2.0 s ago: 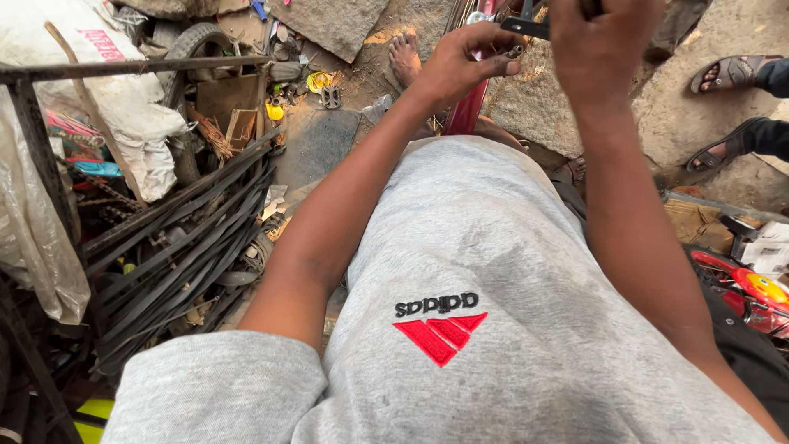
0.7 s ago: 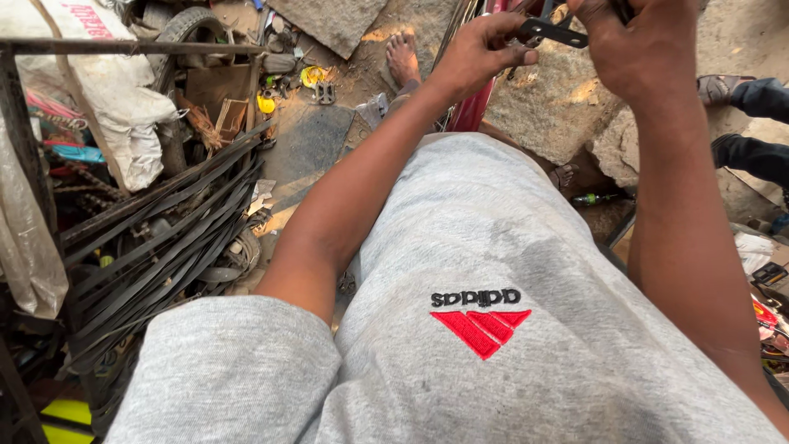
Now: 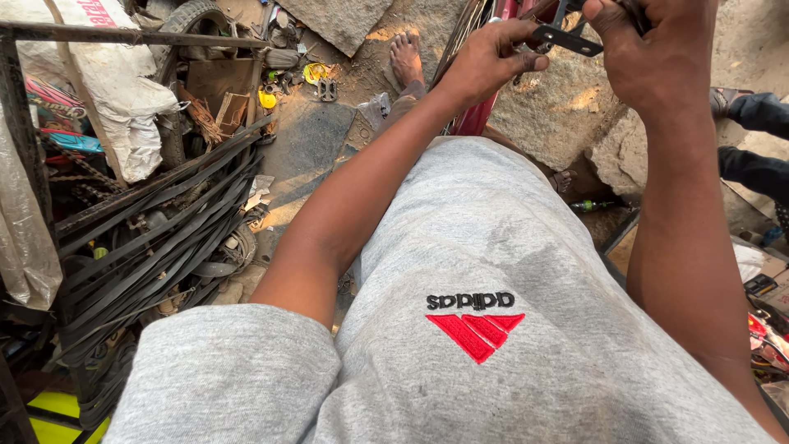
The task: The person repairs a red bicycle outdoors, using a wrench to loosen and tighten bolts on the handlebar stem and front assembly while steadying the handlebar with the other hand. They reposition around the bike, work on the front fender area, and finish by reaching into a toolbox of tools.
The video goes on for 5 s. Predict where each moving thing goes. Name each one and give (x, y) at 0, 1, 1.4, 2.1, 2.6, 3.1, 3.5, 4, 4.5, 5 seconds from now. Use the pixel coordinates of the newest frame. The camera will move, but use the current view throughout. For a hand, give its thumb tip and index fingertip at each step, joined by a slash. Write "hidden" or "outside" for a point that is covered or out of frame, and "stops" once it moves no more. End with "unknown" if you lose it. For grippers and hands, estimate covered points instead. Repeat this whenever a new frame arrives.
red bicycle: (512, 19) (512, 11) (517, 11) outside outside outside outside outside outside outside
steel wrench: (636, 15) (637, 13) (609, 10) (657, 123) hidden hidden hidden outside hidden hidden
left hand: (565, 63)/(560, 35) (571, 37)/(569, 19) (551, 33)/(536, 25) (555, 37)/(547, 29) (561, 34)/(553, 25) (563, 26)/(553, 29) (553, 30)/(549, 23) (549, 31)/(540, 23) (554, 13)/(545, 13) (584, 38)/(574, 28)
right hand: (591, 4)/(605, 23) outside/(609, 15) outside/(593, 10) (642, 150)/(642, 126) outside outside outside outside outside unknown

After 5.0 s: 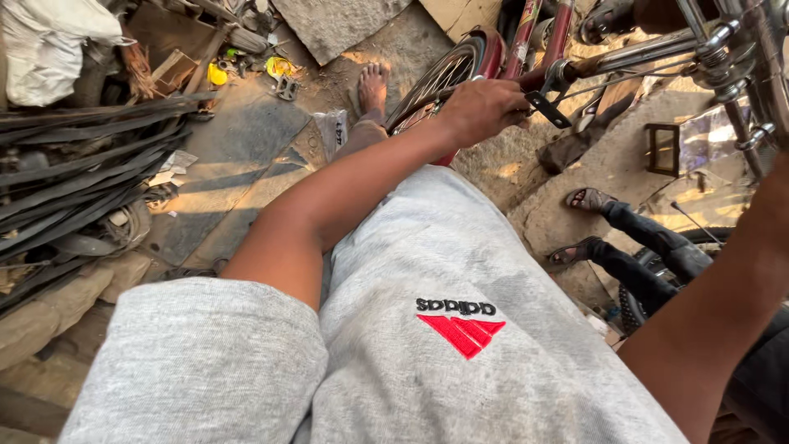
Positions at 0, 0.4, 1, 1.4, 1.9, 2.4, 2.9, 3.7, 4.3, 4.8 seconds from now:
red bicycle: (551, 76) (549, 72) (549, 76) (554, 78) (542, 81) (534, 82) (531, 81) (527, 81) stops
left hand: (536, 122)/(530, 112) (539, 113)/(542, 105) (523, 97)/(522, 84) (524, 98)/(519, 89) (525, 122)/(529, 97) (515, 114)/(525, 80) (506, 115)/(506, 100) (492, 129)/(496, 122) (501, 126)/(498, 116) (505, 116)/(501, 103)

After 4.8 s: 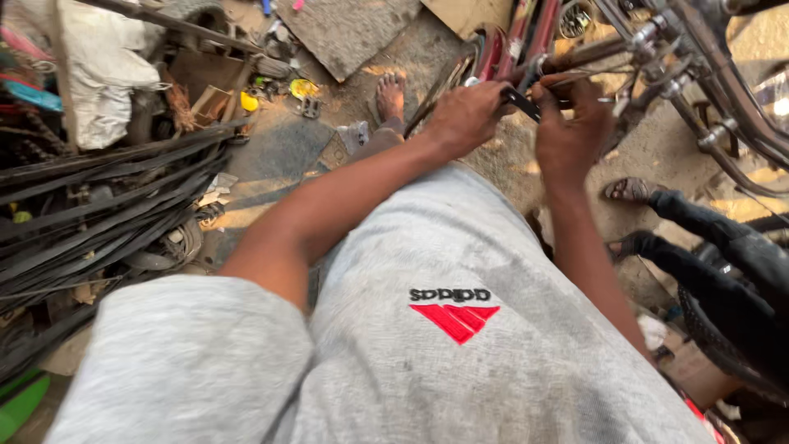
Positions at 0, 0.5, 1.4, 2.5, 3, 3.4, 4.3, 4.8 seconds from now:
red bicycle: (533, 67) (540, 63) (547, 59) (507, 35) (477, 60) (473, 63) (494, 57) (493, 47)
left hand: (517, 104)/(512, 92) (531, 112)/(524, 89) (535, 88)/(521, 89) (520, 119)/(536, 106) (522, 41)/(539, 30) (523, 39)/(533, 31) (477, 123)/(470, 115) (475, 102)/(472, 105)
right hand: (538, 80)/(546, 75) (545, 77)/(553, 65) (583, 58)/(590, 60) (439, 103)/(452, 97) (441, 91)/(440, 88) (456, 86)/(450, 88) (463, 113)/(461, 97) (461, 105)/(455, 99)

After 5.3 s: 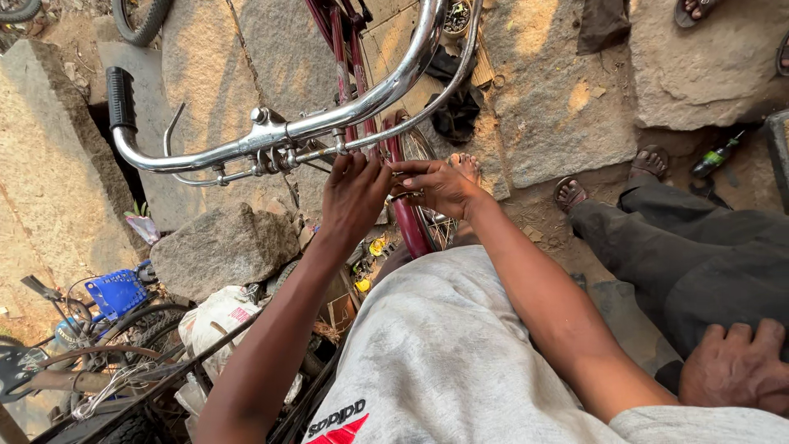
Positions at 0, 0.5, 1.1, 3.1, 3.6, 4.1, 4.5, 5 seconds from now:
left hand: (386, 186)/(376, 179) (377, 183)/(381, 171) (379, 188)/(380, 183) outside outside outside outside outside
right hand: (406, 183)/(392, 170) (412, 186)/(391, 168) (416, 192)/(397, 173) outside unknown

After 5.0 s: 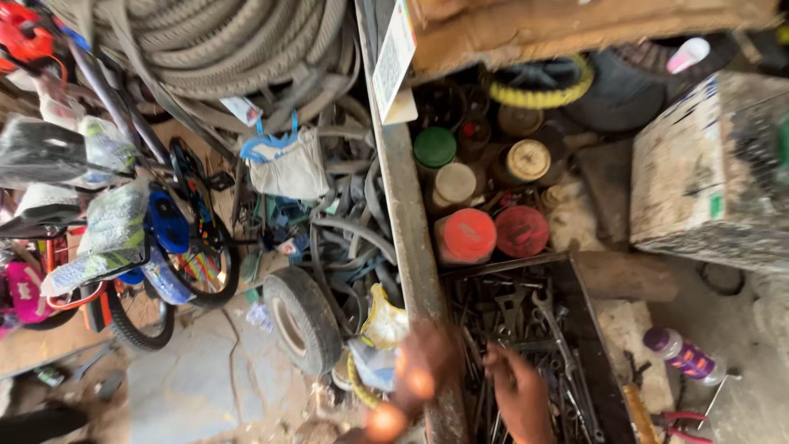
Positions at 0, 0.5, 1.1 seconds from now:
left hand: (442, 335)/(440, 315) (383, 147)/(380, 175) (384, 151)/(380, 178)
right hand: (494, 356)/(491, 347) (469, 140)/(469, 151) (459, 126)/(459, 119)

